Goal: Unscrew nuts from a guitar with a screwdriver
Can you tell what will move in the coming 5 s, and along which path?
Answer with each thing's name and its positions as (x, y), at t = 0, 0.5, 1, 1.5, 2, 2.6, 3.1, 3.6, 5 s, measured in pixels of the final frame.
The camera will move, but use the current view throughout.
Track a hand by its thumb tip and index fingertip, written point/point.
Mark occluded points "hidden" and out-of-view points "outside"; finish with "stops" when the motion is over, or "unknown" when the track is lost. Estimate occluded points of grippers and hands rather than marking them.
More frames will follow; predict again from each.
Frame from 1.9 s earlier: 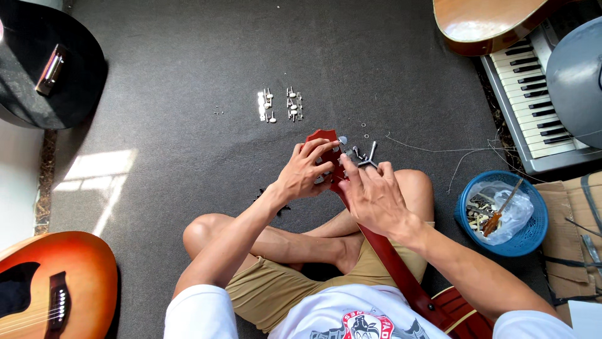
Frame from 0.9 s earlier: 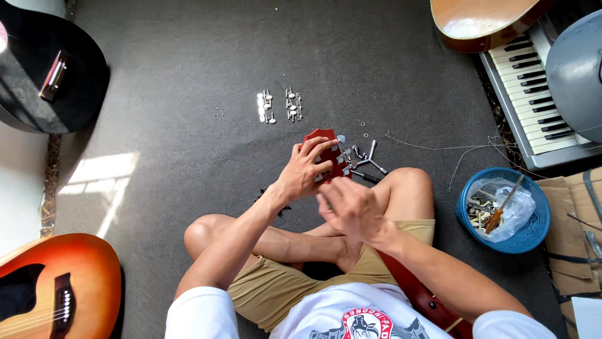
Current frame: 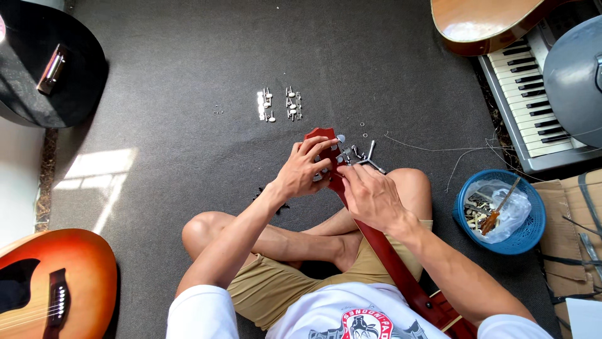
right hand: (344, 179)/(340, 173) (342, 179)/(338, 166) (343, 178)/(338, 161) (343, 178)/(337, 162) (342, 178)/(340, 155) (342, 178)/(336, 158) (343, 182)/(334, 161) (345, 179)/(336, 154) (342, 178)/(341, 152)

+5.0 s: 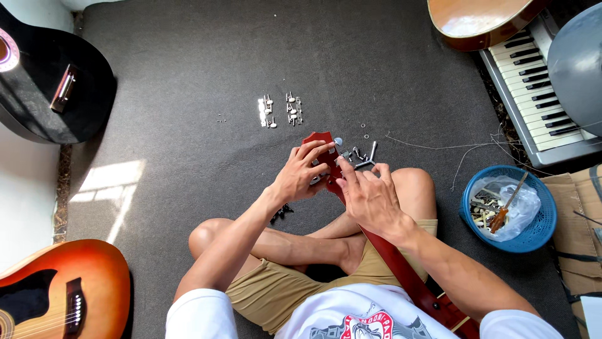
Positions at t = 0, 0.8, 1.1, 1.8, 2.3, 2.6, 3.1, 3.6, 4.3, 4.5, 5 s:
chrome tuning peg: (316, 180) (316, 180) (316, 180) (316, 180) (316, 180) (316, 180) hidden hidden (330, 192) (330, 197) (335, 199)
left hand: (327, 177)/(327, 172) (329, 177)/(327, 173) (328, 176)/(327, 172) (328, 176)/(326, 172) (328, 176)/(327, 172) (327, 177)/(326, 173) (327, 176)/(323, 175) (329, 175)/(324, 171) (331, 190)/(332, 184) (329, 197)/(329, 190) (330, 205)/(334, 198)
right hand: (339, 182)/(338, 156) (345, 181)/(338, 155) (342, 186)/(333, 168) (337, 184)/(334, 169) (336, 185)/(334, 157) (340, 183)/(335, 164) (341, 186)/(335, 169) (349, 192)/(340, 177) (348, 201)/(346, 189) (335, 204)/(334, 196) (339, 204)/(337, 199)

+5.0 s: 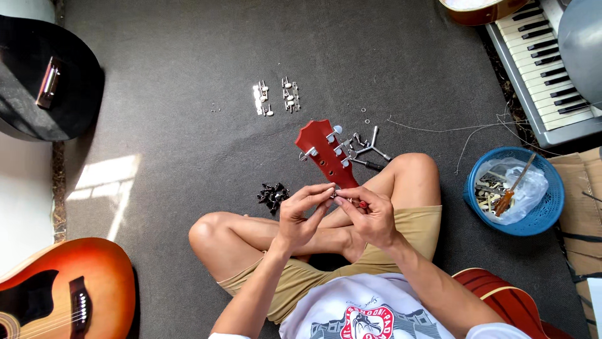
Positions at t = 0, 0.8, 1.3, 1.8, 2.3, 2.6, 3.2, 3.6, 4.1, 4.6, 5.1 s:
red acoustic guitar: (399, 258) (399, 258) (399, 258) (399, 258) (399, 258) (399, 258) (395, 245) (394, 244) (394, 245) (390, 252) (388, 254)
small red-handled screwdriver: (359, 204) (368, 194) (373, 206) (404, 162) (372, 130) (387, 117) (343, 160) (341, 158) (333, 157) (324, 157) (321, 159)
chrome tuning peg: (334, 194) (335, 196) (341, 196) (380, 160) (359, 143) hidden hidden hidden hidden hidden hidden
left hand: (330, 201)/(333, 193) (335, 200)/(330, 190) (343, 202)/(342, 195) (338, 190)/(337, 181) (303, 200)/(302, 193) (298, 175)/(295, 167) (315, 156)/(306, 130) (313, 156)/(306, 132) (313, 155)/(305, 133) (315, 151)/(306, 131) (320, 159)/(305, 132)
right hand: (339, 199)/(336, 194) (347, 198)/(346, 188) (350, 201)/(347, 196) (391, 163)/(389, 158) (367, 143)/(367, 139) (387, 125)/(382, 122) (345, 161)/(339, 159) (343, 161)/(339, 158) (339, 162)/(336, 163) (329, 161)/(329, 165) (327, 161)/(323, 168)

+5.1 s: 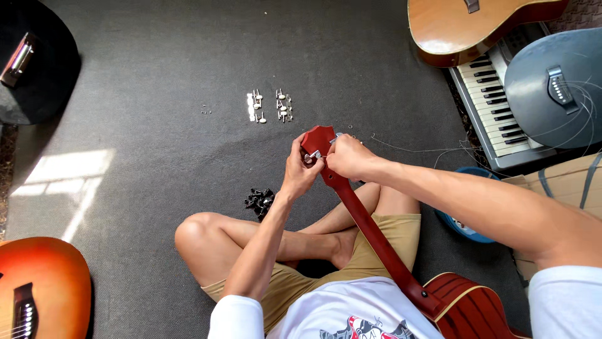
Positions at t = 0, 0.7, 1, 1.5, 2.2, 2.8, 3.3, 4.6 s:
red acoustic guitar: (386, 250) (382, 247) (390, 246) (403, 248) stops
left hand: (320, 161)/(307, 135) (317, 165)/(305, 131) (319, 157)/(323, 149) (322, 160)/(324, 154) stops
right hand: (332, 161)/(326, 168) (340, 166)/(334, 160) (337, 159)/(337, 155) (345, 158)/(342, 153) (339, 163)/(335, 152) (341, 160)/(337, 144) (342, 160)/(340, 136) (337, 165)/(332, 137)

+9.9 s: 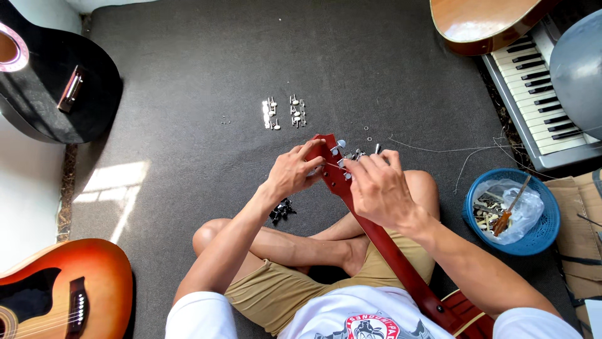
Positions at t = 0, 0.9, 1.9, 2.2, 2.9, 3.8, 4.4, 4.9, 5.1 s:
small red-handled screwdriver: (339, 167) (376, 181) (371, 211) (366, 212) (397, 151) (390, 127) (358, 162) (355, 162) (353, 162)
chrome tuning peg: (315, 171) (327, 175) (338, 195) (340, 198) (389, 161) hidden hidden hidden hidden
left hand: (322, 168)/(320, 162) (324, 170)/(326, 163) (339, 200)/(339, 191) (338, 204)/(339, 197) (314, 208)/(312, 195) (298, 190)/(294, 179) (335, 156)/(314, 134) (335, 158)/(317, 137) (335, 158)/(317, 138)
right hand: (356, 176)/(343, 164) (365, 190)/(363, 189) (345, 200)/(344, 194) (344, 201)/(343, 194) (394, 154)/(396, 157) (395, 127)/(392, 130) (362, 164)/(357, 161) stops

